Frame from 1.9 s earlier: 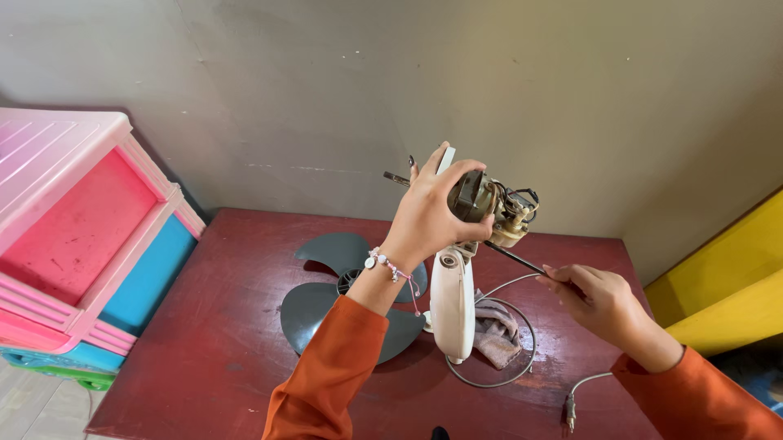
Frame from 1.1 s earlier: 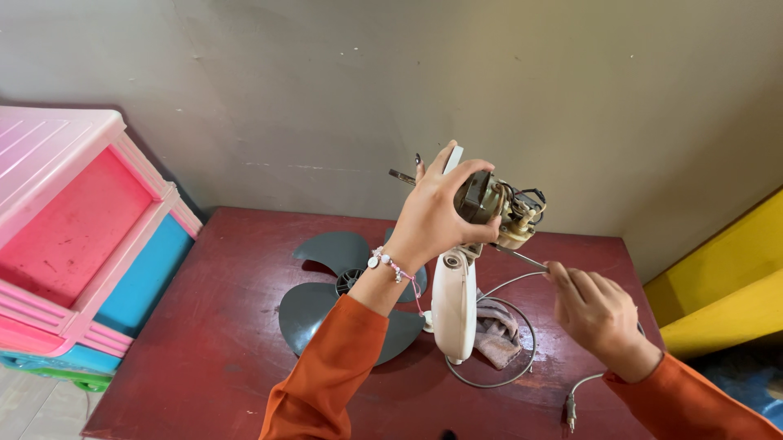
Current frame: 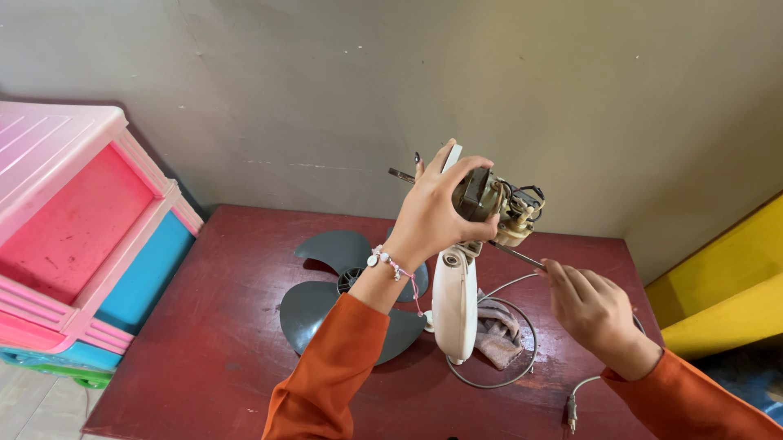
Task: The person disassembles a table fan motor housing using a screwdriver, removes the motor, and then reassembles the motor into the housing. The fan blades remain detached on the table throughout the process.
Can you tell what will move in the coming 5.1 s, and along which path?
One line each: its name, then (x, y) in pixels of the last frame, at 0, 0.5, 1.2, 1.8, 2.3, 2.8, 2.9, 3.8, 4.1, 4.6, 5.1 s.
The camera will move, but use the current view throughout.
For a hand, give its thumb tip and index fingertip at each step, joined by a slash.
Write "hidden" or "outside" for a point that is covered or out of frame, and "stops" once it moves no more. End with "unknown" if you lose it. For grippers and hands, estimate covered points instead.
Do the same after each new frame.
white fan body with exposed motor: (462, 249) (464, 247) (455, 249) (471, 251) (478, 256) (478, 253) (477, 250) (478, 250) (479, 247) (456, 256) (438, 261)
red-handled screwdriver: (548, 269) (540, 288) (554, 281) hidden hidden hidden hidden hidden hidden (529, 268) (504, 246)
left hand: (494, 222)/(488, 165) (496, 215)/(491, 156) (466, 221)/(469, 151) (479, 226)/(493, 153) (476, 171)/(483, 160) (468, 152)/(468, 166) (459, 148)/(462, 164) (486, 208)/(441, 149) (514, 282)/(435, 220) (465, 277)/(460, 241) (441, 287)/(447, 255)
right hand: (551, 274)/(550, 262) (535, 275)/(525, 295) (550, 304)/(545, 286) (477, 293)/(468, 259) (476, 301)/(474, 266) (477, 299)/(474, 270) (476, 299)/(473, 268) (472, 291)/(473, 267) (474, 282)/(481, 259) (503, 271)/(518, 278) (468, 260)/(494, 260)

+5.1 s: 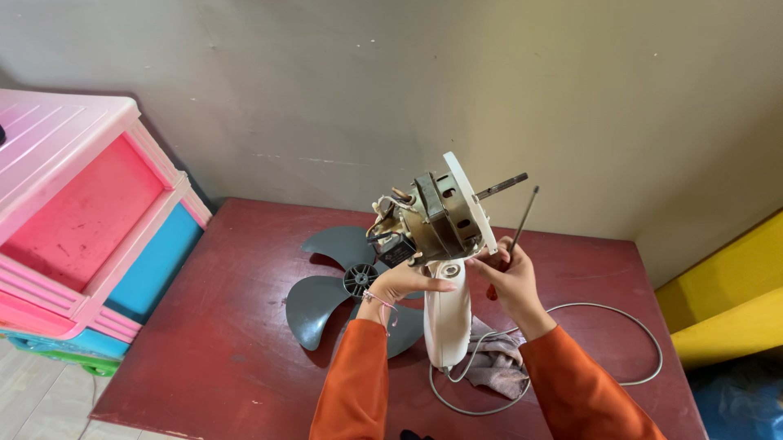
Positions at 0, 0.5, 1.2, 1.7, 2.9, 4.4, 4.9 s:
white fan body with exposed motor: (445, 262) (442, 259) (467, 255) (480, 258) (475, 256) (485, 259) (482, 275)
red-handled screwdriver: (511, 247) (508, 252) (520, 268) (531, 259) (521, 255) hidden (519, 259)
left hand: (448, 287)/(454, 255) (461, 274)/(460, 249) (492, 274)/(487, 264) (493, 279)/(465, 213) (488, 281)/(448, 194) (508, 283)/(472, 191) (489, 232)/(426, 163)
right hand: (475, 261)/(501, 261) (474, 264)/(495, 266) (465, 293)/(495, 270) (484, 283)/(512, 276) (474, 278)/(500, 268) (469, 294)/(478, 275) (484, 300)/(507, 274)

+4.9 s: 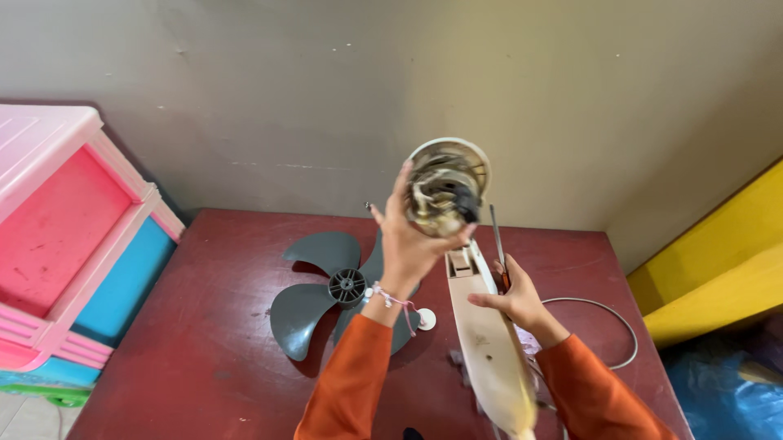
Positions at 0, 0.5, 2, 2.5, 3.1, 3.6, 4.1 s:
white fan body with exposed motor: (467, 275) (478, 291) (522, 342) (519, 340) (507, 344) (489, 338) (496, 340)
red-handled screwdriver: (502, 257) (494, 262) (522, 305) (506, 296) (510, 295) (517, 299) (529, 299)
left hand: (473, 232)/(407, 165) (437, 228)/(387, 201) (470, 273)/(469, 283) (492, 331)/(511, 310) (481, 314)/(507, 312) (482, 315)/(502, 326) (495, 319)/(512, 332)
right hand: (470, 299)/(490, 272) (477, 300)/(495, 281) (511, 321)/(518, 319) (502, 316)/(506, 311) (517, 308)/(511, 302) (525, 317)/(515, 301) (538, 314)/(533, 300)

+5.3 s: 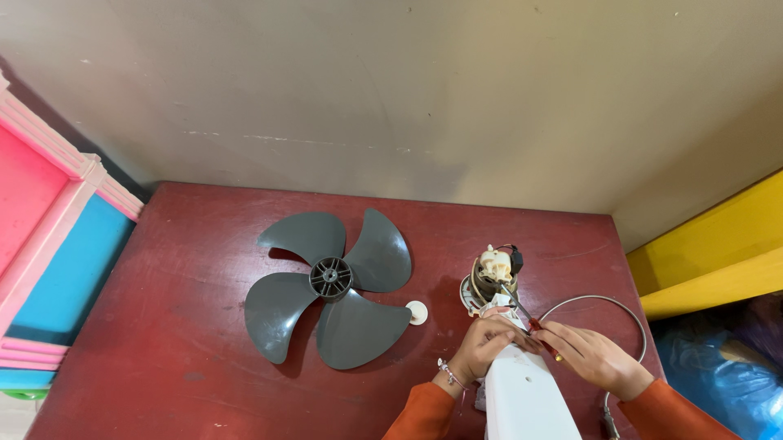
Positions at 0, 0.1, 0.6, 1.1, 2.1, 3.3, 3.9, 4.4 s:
white fan body with exposed motor: (514, 361) (515, 361) (514, 362) (516, 364) (515, 362) (512, 366) (491, 358) (481, 354)
red-handled screwdriver: (533, 323) (534, 323) (534, 326) (529, 326) (528, 324) (519, 333) (495, 324) (498, 319)
left hand: (512, 337)/(528, 347) (513, 338)/(529, 348) (514, 341)/(532, 354) (510, 339)/(519, 346) (505, 326)/(517, 343) (509, 330)/(519, 321) (489, 333)/(490, 307) (481, 314)/(473, 300)
right hand: (555, 352)/(543, 329) (556, 354)/(543, 330) (558, 358)/(544, 333) (552, 360)/(537, 332) (557, 356)/(535, 334) (518, 353)/(521, 322) (519, 369)/(508, 344) (505, 349)/(518, 341)

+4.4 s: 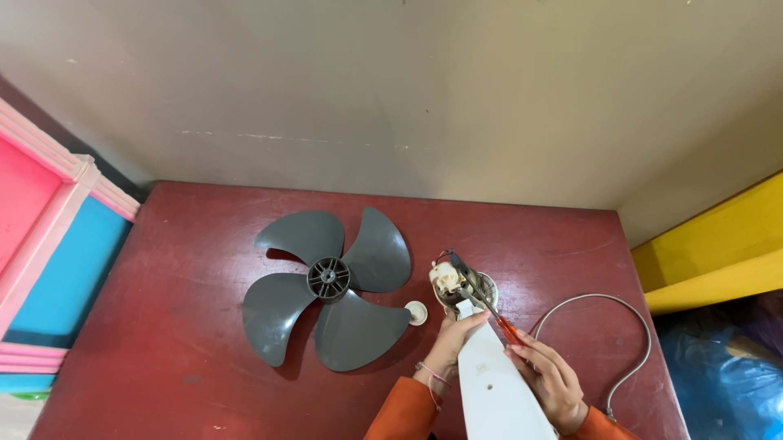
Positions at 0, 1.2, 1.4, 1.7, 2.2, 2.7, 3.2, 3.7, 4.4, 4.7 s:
white fan body with exposed motor: (485, 356) (496, 363) (499, 367) (504, 365) (503, 365) (503, 363) (505, 356) (508, 351) (519, 275) (521, 287)
red-handled screwdriver: (502, 323) (586, 296) (594, 303) (604, 309) (616, 310) (625, 317) (628, 347) (613, 345) (599, 285) (599, 290)
left hand: (485, 315)/(477, 300) (525, 353)/(513, 310) (525, 356)/(516, 300) (528, 352)/(518, 291) (530, 351)/(518, 290) (530, 350)/(519, 290) (532, 336)/(524, 284) (536, 320)/(525, 273) (477, 293)/(477, 253) (561, 319)/(515, 279)
right hand: (508, 353)/(521, 345) (596, 291)/(592, 284) (596, 301)/(591, 295) (611, 301)/(605, 300) (635, 302)/(631, 301) (665, 307)/(650, 315) (671, 356)/(652, 354) (611, 346)/(622, 336) (595, 284)/(611, 274) (597, 286)/(611, 276)

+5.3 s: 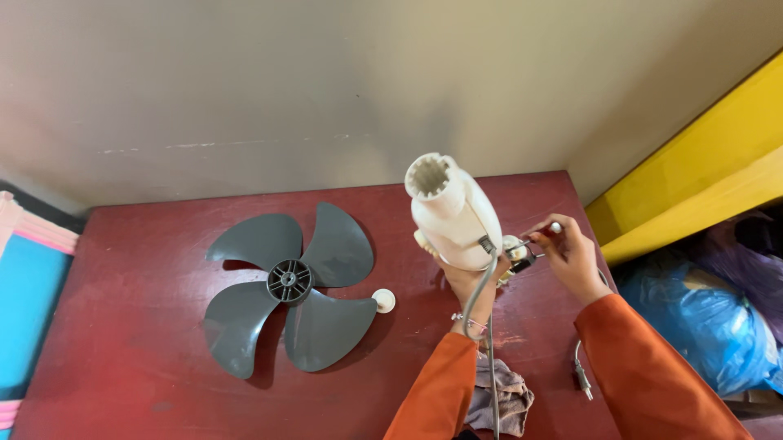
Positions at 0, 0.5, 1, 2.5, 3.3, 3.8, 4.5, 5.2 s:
white fan body with exposed motor: (465, 235) (460, 228) (462, 222) (461, 220) (460, 222) (473, 221) (457, 224) (453, 219)
red-handled screwdriver: (538, 236) (534, 242) (524, 242) (509, 238) (507, 248) (523, 250) (602, 226) (529, 277)
left hand: (511, 258)/(462, 238) (504, 258)/(466, 235) (501, 264)/(474, 233) (499, 262)/(468, 228) (498, 268)/(483, 241) (506, 269)/(477, 224) (496, 265)/(483, 247) (491, 263)/(477, 243)
right hand: (535, 237)/(543, 223) (535, 241)/(542, 224) (529, 241)/(527, 225) (512, 242)/(506, 225) (510, 254)/(502, 238) (519, 256)/(523, 245) (584, 225)/(586, 224) (513, 286)/(519, 278)

